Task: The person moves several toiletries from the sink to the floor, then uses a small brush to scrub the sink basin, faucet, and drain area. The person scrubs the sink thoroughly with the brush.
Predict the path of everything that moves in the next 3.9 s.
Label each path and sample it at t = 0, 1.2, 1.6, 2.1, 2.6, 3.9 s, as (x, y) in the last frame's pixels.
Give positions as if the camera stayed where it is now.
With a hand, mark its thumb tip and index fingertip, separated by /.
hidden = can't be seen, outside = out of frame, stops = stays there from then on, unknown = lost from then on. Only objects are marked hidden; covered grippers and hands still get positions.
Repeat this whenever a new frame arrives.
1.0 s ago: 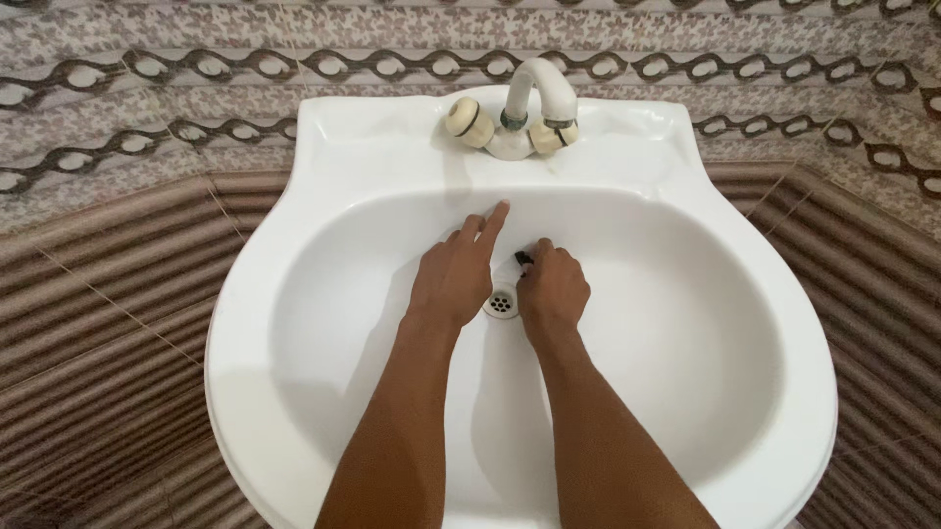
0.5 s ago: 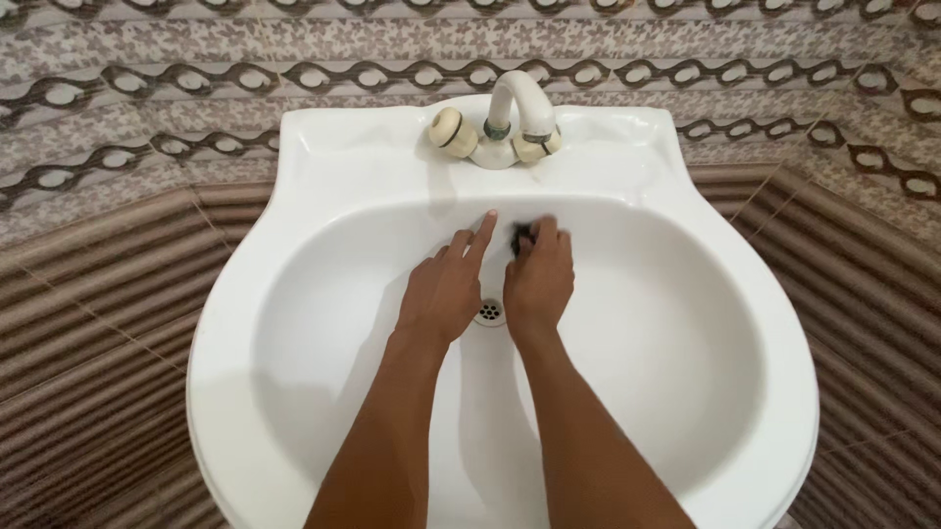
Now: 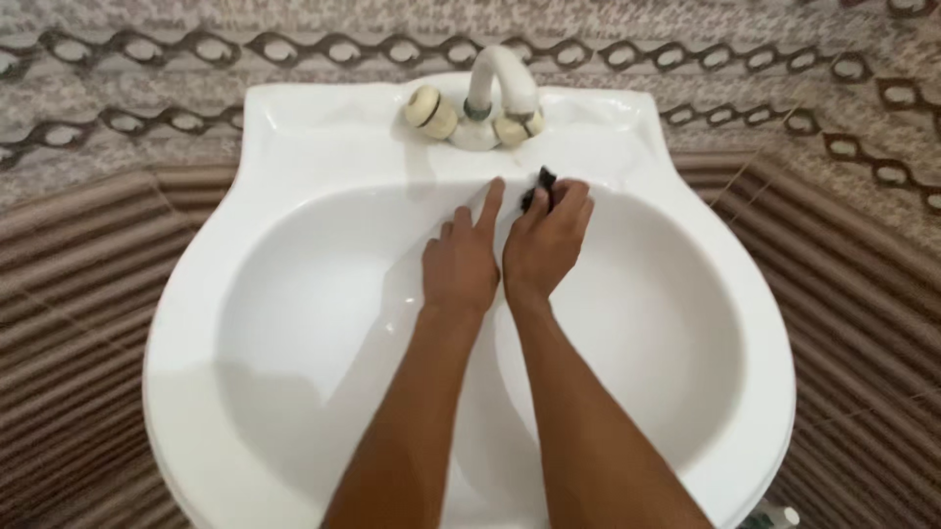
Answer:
small black scrub brush: (538, 190) (592, 206) (554, 254) (483, 285) (475, 272) (439, 265)
left hand: (480, 257)/(492, 185) (481, 262)/(495, 207) (435, 300)/(439, 288) (450, 318)/(444, 279) (457, 319)/(441, 284) (477, 334)/(432, 277)
right hand: (537, 195)/(547, 194) (596, 204)/(605, 214) (562, 271)/(563, 263) (486, 282)/(491, 283) (485, 282)/(486, 280) (437, 273)/(440, 277)

